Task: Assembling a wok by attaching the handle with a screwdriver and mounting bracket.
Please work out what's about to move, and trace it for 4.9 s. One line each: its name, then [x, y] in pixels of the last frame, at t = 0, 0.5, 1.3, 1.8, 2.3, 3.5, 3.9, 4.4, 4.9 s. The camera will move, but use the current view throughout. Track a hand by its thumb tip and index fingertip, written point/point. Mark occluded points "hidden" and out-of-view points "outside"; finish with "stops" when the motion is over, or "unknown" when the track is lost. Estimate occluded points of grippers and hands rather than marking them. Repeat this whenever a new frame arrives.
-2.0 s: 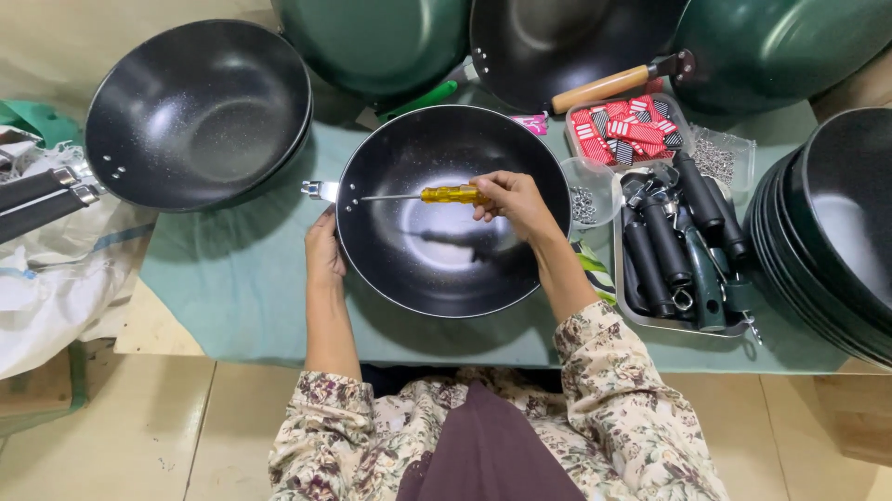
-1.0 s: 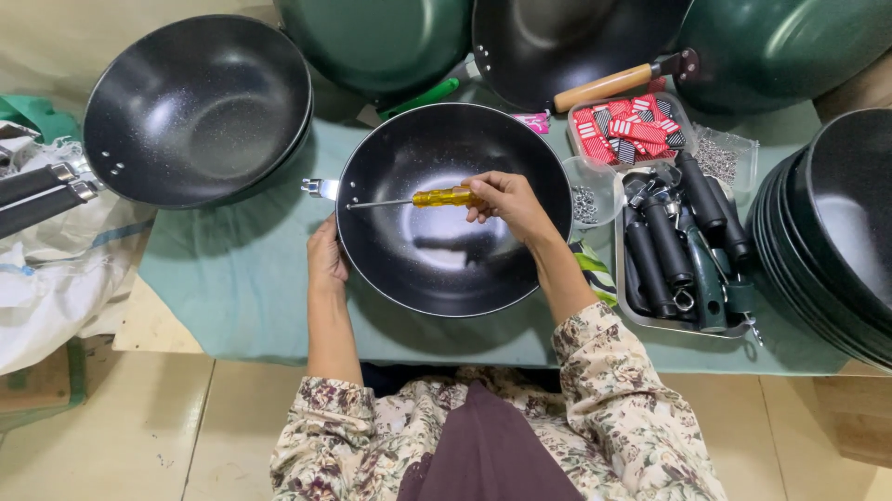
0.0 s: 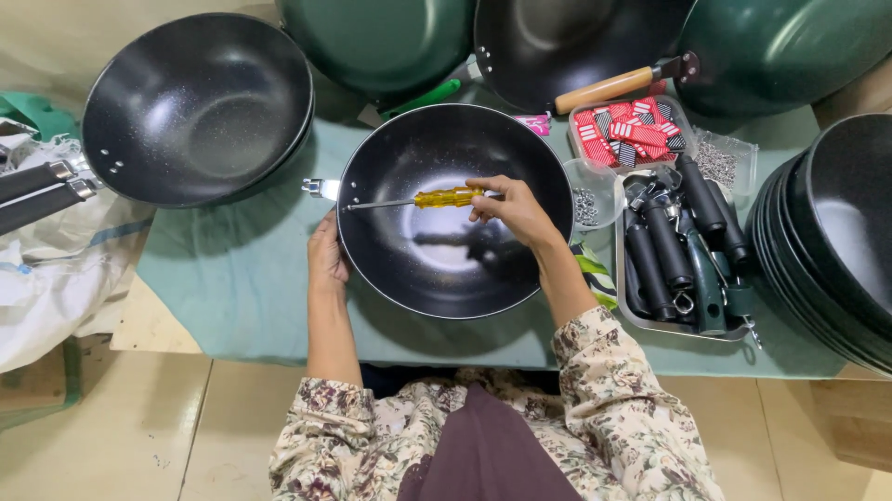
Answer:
yellow-handled screwdriver: [421, 200] [421, 201] [421, 199] [420, 199] [417, 197] [652, 321] [617, 295] [618, 292] [614, 285]
left hand: [341, 207]/[343, 209] [342, 208]/[343, 210] [343, 209]/[345, 210] [343, 210]/[343, 209] [339, 207]/[338, 203] [632, 322]/[645, 300] [601, 314]/[620, 289] [587, 321]/[612, 291] [604, 336]/[618, 322]
right hand: [473, 200]/[468, 184] [476, 184]/[466, 190] [472, 199]/[470, 179] [472, 197]/[470, 180] [467, 194]/[465, 179] [698, 375]/[721, 365] [632, 340]/[645, 329] [614, 340]/[621, 333] [608, 332]/[607, 338]

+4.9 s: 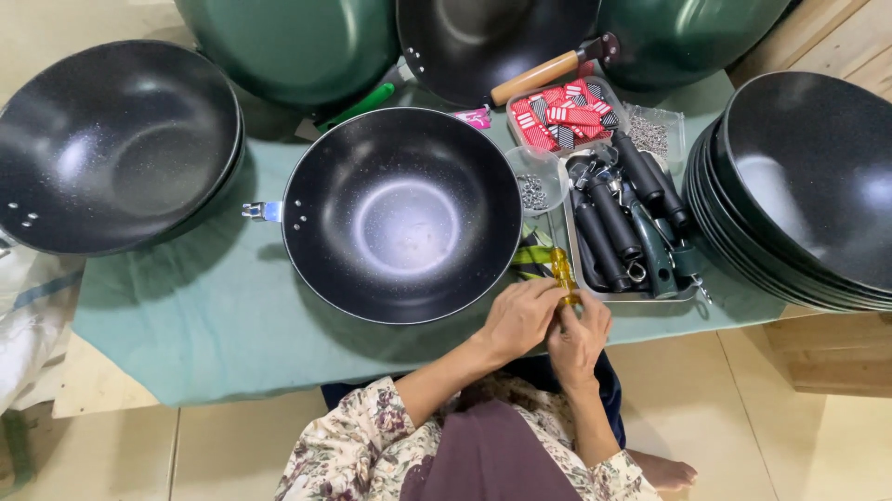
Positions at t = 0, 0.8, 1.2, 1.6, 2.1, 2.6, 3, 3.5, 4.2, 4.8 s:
black wok with metal bracket: [401, 216] [407, 226] [408, 233] [399, 229] [394, 228] [387, 218] [380, 215] [368, 212] stops
left hand: [556, 306]/[566, 291] [474, 319]/[487, 302] [395, 350]/[409, 342] [288, 299]/[327, 281] [261, 251]/[290, 213] [322, 287]/[267, 260] [289, 259]/[256, 217] [264, 241]/[239, 211] [556, 247]/[569, 226] [523, 226]/[540, 212]
right hand: [560, 303]/[559, 308] [532, 229]/[537, 213] [526, 216]/[529, 193] [523, 243]/[524, 223] [493, 257]/[506, 212] [500, 249]/[498, 234] [491, 231]/[495, 206] [467, 259]/[478, 231] [609, 246]/[624, 226] [657, 243]/[665, 226]

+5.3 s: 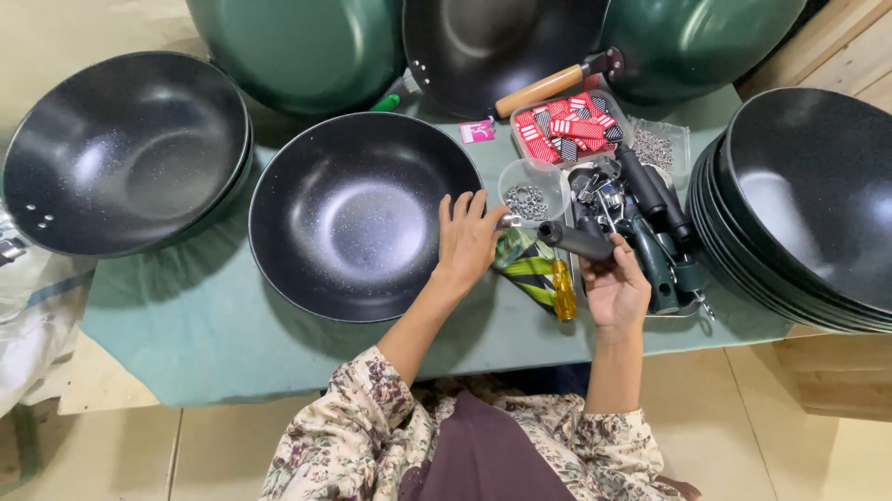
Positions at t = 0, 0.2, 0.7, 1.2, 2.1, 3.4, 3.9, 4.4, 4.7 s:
black tubular handle grip: [576, 241] [575, 244] [570, 234] [556, 224] [562, 224] [551, 219] stops
green end cap with ring bolt: [690, 277] [690, 277] [690, 277] [690, 277] [690, 277] [691, 280] [685, 262] [613, 226] [611, 225]
left hand: [495, 233]/[502, 211] [497, 234]/[502, 212] [505, 234]/[502, 211] [504, 233]/[501, 213] [561, 246]/[573, 237] [571, 236]/[565, 238] [536, 220]/[542, 222] [537, 218]/[551, 224] [537, 219]/[551, 227]
right hand: [621, 251]/[615, 239] [620, 253]/[616, 238] [617, 247]/[617, 227] [596, 234]/[601, 207] [650, 252]/[654, 236] [718, 293]/[714, 291] [720, 274]/[713, 265] [645, 225]/[637, 225] [641, 220]/[634, 217]

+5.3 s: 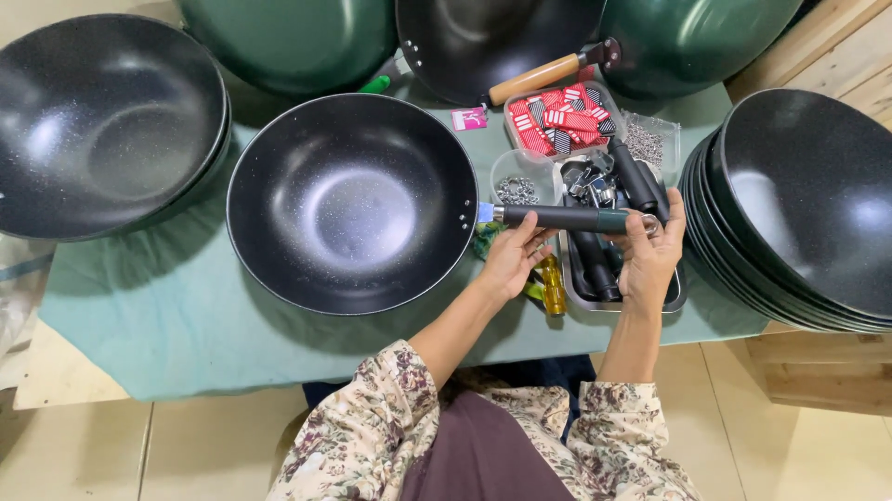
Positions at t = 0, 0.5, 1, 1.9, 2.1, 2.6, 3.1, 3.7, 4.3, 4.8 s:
left hand: [534, 213]/[546, 225] [571, 218]/[574, 225] [594, 222]/[593, 226] stops
right hand: [635, 216]/[678, 192] [635, 214]/[669, 197] [661, 218]/[655, 204] [660, 225]/[649, 214] [657, 224]/[645, 218] [649, 236]/[646, 216] [651, 225]/[641, 212] [646, 220]/[637, 226] [652, 216]/[632, 216] [638, 230]/[634, 215]

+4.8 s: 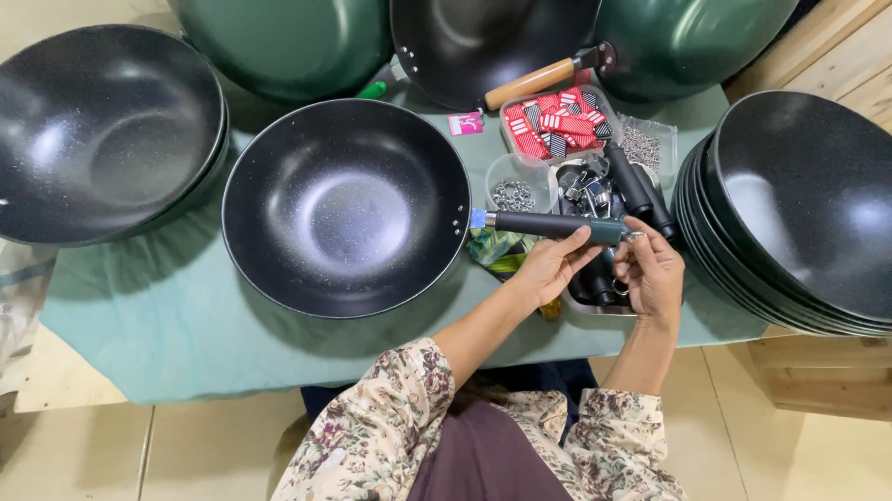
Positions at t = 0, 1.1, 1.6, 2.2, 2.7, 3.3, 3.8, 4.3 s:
left hand: [586, 228]/[590, 230] [568, 224]/[574, 229] [491, 208]/[494, 210] [490, 212]/[494, 210] [487, 210]/[492, 216] stops
right hand: [636, 234]/[632, 219] [626, 225]/[620, 219] [626, 224]/[620, 218] [635, 229]/[638, 216] [626, 232]/[627, 218] [624, 218]/[627, 210] [625, 240]/[618, 228] [619, 214]/[618, 242]

